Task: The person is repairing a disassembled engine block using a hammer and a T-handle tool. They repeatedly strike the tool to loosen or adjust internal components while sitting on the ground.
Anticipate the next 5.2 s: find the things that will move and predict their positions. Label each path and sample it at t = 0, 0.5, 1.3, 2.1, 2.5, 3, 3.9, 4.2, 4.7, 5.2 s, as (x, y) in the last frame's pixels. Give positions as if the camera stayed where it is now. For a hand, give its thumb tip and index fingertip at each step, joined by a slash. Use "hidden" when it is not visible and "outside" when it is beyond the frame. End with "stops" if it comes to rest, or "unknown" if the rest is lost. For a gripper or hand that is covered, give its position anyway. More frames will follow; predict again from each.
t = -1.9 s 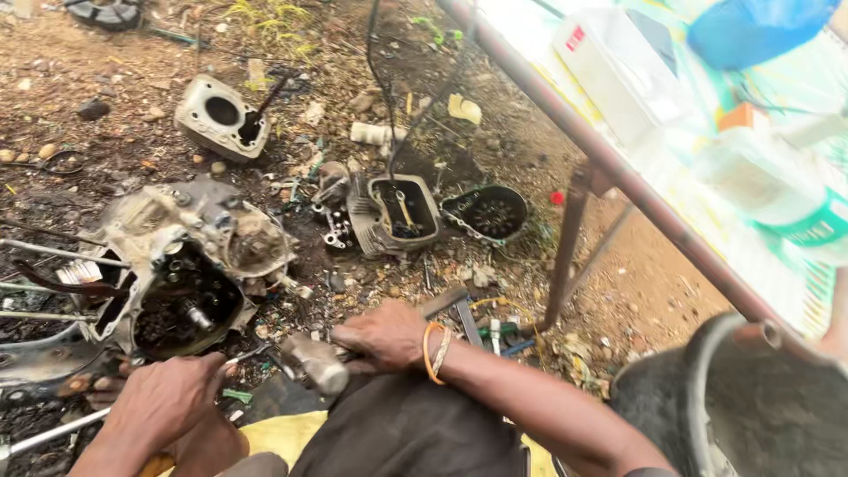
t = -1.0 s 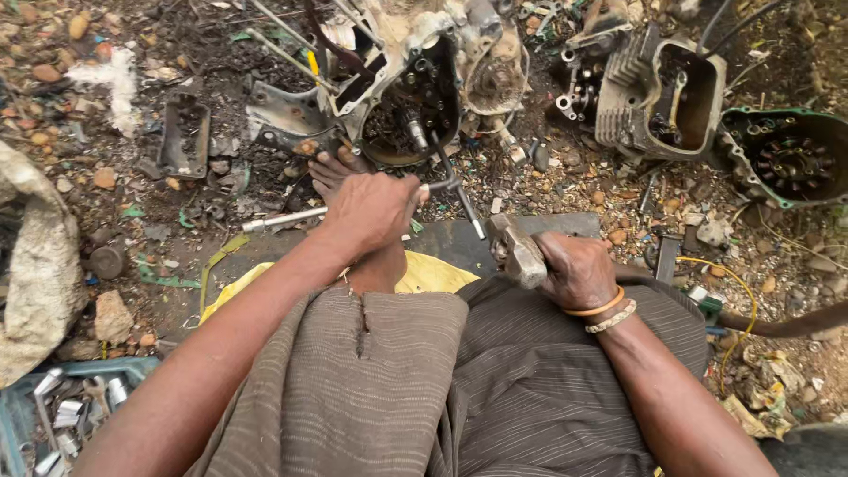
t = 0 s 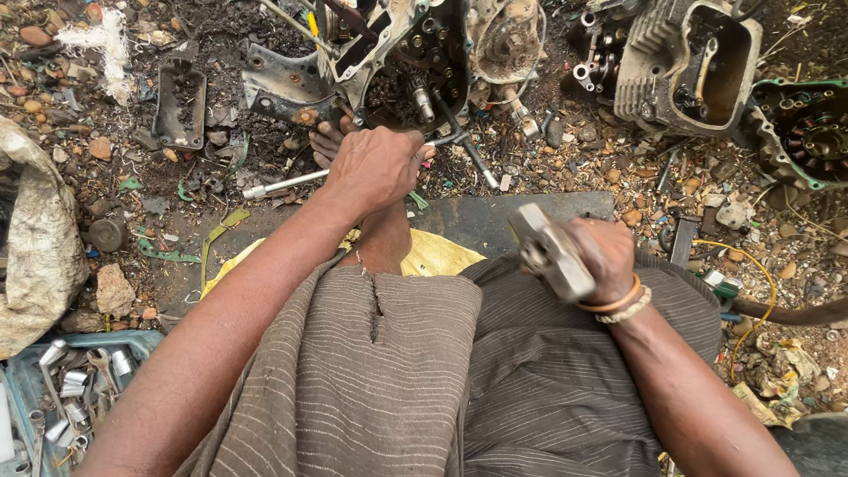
short steel sledge hammer: (559, 254) (588, 301) (566, 252) (578, 232) (573, 261) (565, 257) (562, 229) (646, 235) (677, 235) (677, 235)
T-handle socket wrench: (358, 166) (358, 164) (358, 163) (356, 170) (358, 168) (355, 168) (346, 166) (371, 196) (475, 210) (528, 162)
left hand: (422, 148)/(408, 159) (431, 144)/(412, 153) (427, 151)/(407, 154) (407, 174)/(398, 174) (427, 156)/(414, 164) (419, 154)/(409, 164) (435, 163)/(429, 164) (441, 212)/(429, 210) (508, 263)/(515, 248) (505, 142)/(514, 140)
right hand: (528, 256)/(555, 233) (561, 248)/(573, 245) (534, 264)/(558, 239) (547, 234)/(573, 223) (535, 264)/(567, 244) (530, 267)/(559, 243) (568, 222)/(571, 222) (596, 231)/(618, 228) (523, 301)/(548, 228) (571, 197)/(557, 187)

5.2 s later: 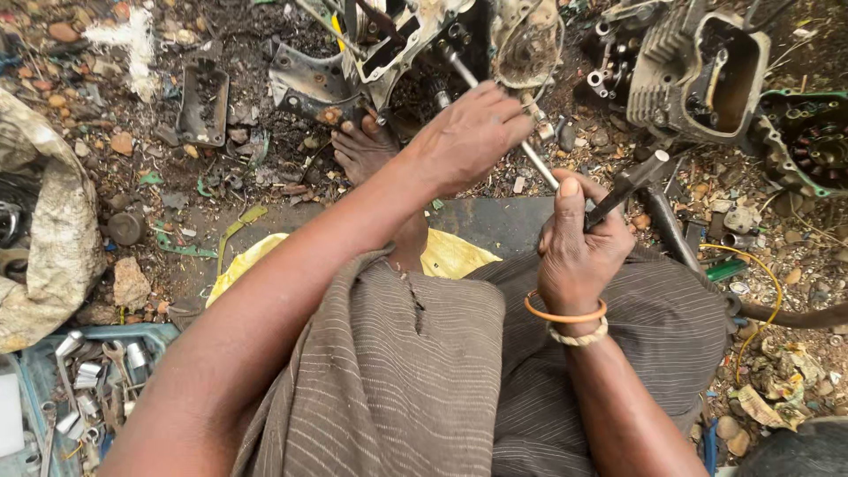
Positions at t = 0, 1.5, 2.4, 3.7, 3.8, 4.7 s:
T-handle socket wrench: (530, 152) (491, 148) (490, 159) (504, 149) (503, 148) (498, 143)
left hand: (508, 134)/(517, 132) (678, 192)/(615, 228) (600, 251)/(562, 274) (674, 183)/(621, 203) (677, 186)/(624, 200) (685, 193)/(626, 201)
right hand: (570, 184)/(557, 176) (503, 221)/(491, 250) (519, 238)/(504, 235) (531, 211)/(523, 179) (536, 207)/(530, 176) (538, 202)/(520, 190)

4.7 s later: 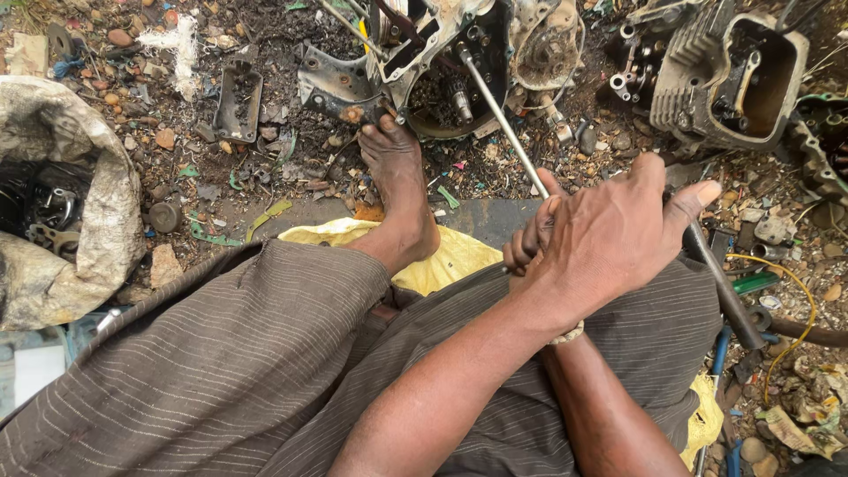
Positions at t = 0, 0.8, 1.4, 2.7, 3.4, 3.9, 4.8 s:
short steel sledge hammer: (706, 254) (706, 254) (706, 254) (691, 223) (563, 99) (572, 132) (581, 98)
T-handle socket wrench: (514, 142) (503, 141) (510, 141) (251, 113) (169, 167) (281, 204) (287, 210)
left hand: (705, 197)/(644, 205) (665, 221)/(625, 236) (633, 236)/(606, 250) (398, 120)/(371, 130) (364, 111)/(365, 125) (380, 112)/(373, 130) (413, 115)/(384, 132)
right hand: (553, 203)/(536, 191) (512, 200)/(493, 217) (536, 204)/(520, 217) (676, 238)/(705, 216) (622, 70)/(618, 38) (659, 109)/(672, 47) (653, 88)/(655, 15)

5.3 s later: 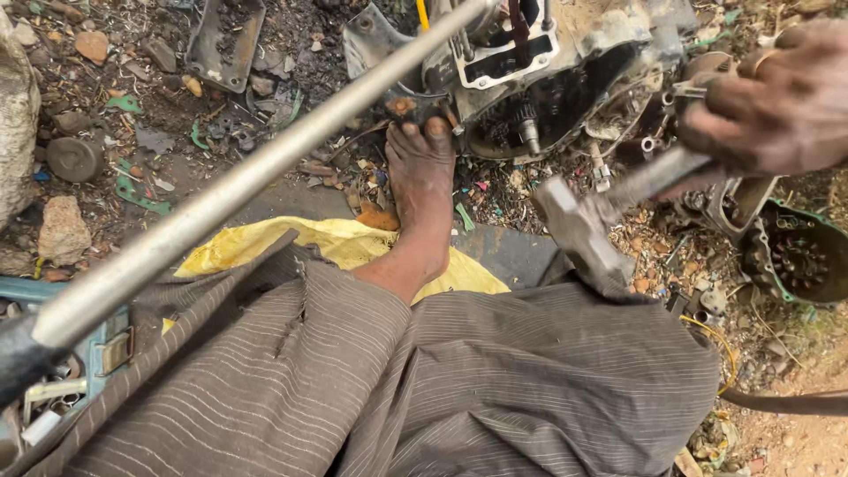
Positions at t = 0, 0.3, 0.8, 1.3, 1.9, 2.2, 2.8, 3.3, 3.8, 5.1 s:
short steel sledge hammer: (643, 188) (618, 117) (623, 131) (643, 193) (656, 271) (655, 280) (653, 298) stops
T-handle socket wrench: (238, 188) (226, 185) (218, 178) (227, 179) (393, 211) outside (642, 240) (567, 198) (576, 201) (554, 216)
left hand: (437, 117)/(394, 128) (441, 113)/(391, 117) (433, 115)/(396, 121) (433, 118)/(395, 124) (76, 183)/(278, 146) unknown
right hand: (714, 164)/(714, 110) (692, 137)/(724, 83) (680, 142)/(716, 104) (682, 186)/(725, 123) (651, 283)/(663, 277) (656, 319)/(678, 256) (592, 302)/(598, 257) (564, 259)/(561, 224) (558, 261)/(556, 230) (575, 289)/(560, 274)

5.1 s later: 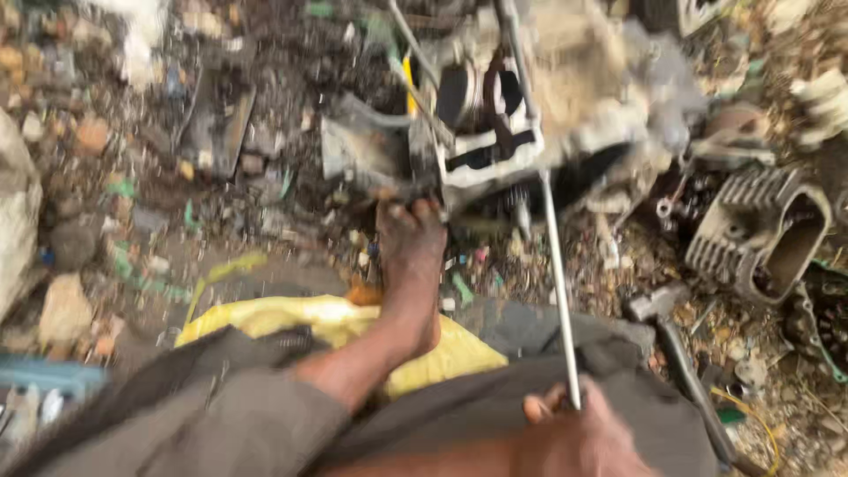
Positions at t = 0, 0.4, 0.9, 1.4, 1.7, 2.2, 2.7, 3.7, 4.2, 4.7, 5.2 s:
T-handle socket wrench: (560, 294) (567, 287) (548, 267) (543, 257) (539, 252) (547, 257) (546, 253) (549, 269) (559, 271) (563, 280) (578, 282)
left hand: outside outside (708, 408)/(677, 382) (670, 391)/(654, 377) (694, 402)/(658, 389) (674, 400)/(656, 388) (675, 407)/(662, 394) (684, 434)/(647, 429) (753, 469)/(677, 444) (458, 200)/(429, 191) (419, 199)/(401, 194)
right hand: (588, 367)/(572, 347) (593, 353)/(574, 343) (562, 332)/(536, 325) (556, 334)/(538, 319) (532, 337)/(513, 334) (544, 345)/(523, 302) (553, 341)/(533, 322) (548, 337)/(518, 331) (562, 350)/(530, 339) (566, 360)/(537, 360) (590, 380)/(560, 370)

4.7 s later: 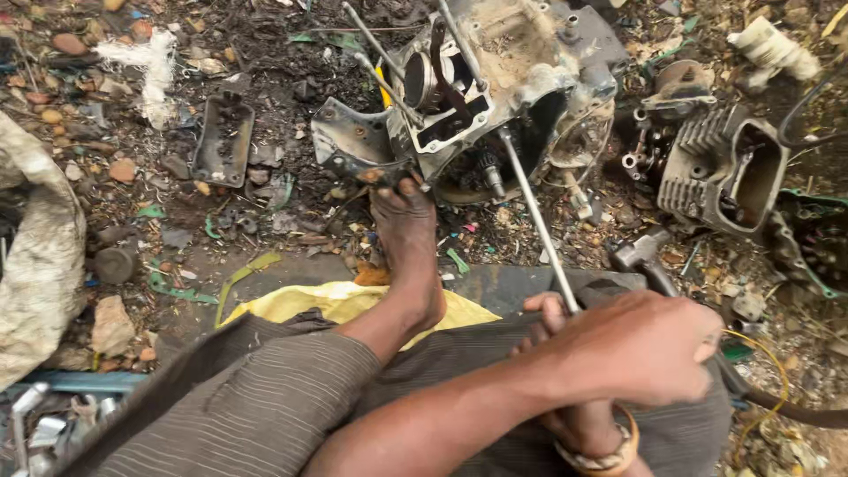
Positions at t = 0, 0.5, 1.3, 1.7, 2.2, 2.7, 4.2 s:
T-handle socket wrench: (541, 228) (555, 228) (560, 241) (554, 238) (540, 213) (511, 201) (541, 221)
left hand: (430, 162)/(409, 167) (402, 177)/(389, 182) (408, 182)/(379, 196) (404, 183)/(377, 199) (588, 369)/(570, 339) (531, 214)/(532, 226) (543, 216)/(558, 224)
right hand: (560, 306)/(536, 313) (581, 314)/(554, 313) (570, 308)/(553, 308) (572, 293)/(558, 292) (561, 325)/(568, 309) (648, 354)/(669, 296) (641, 356)/(564, 312)

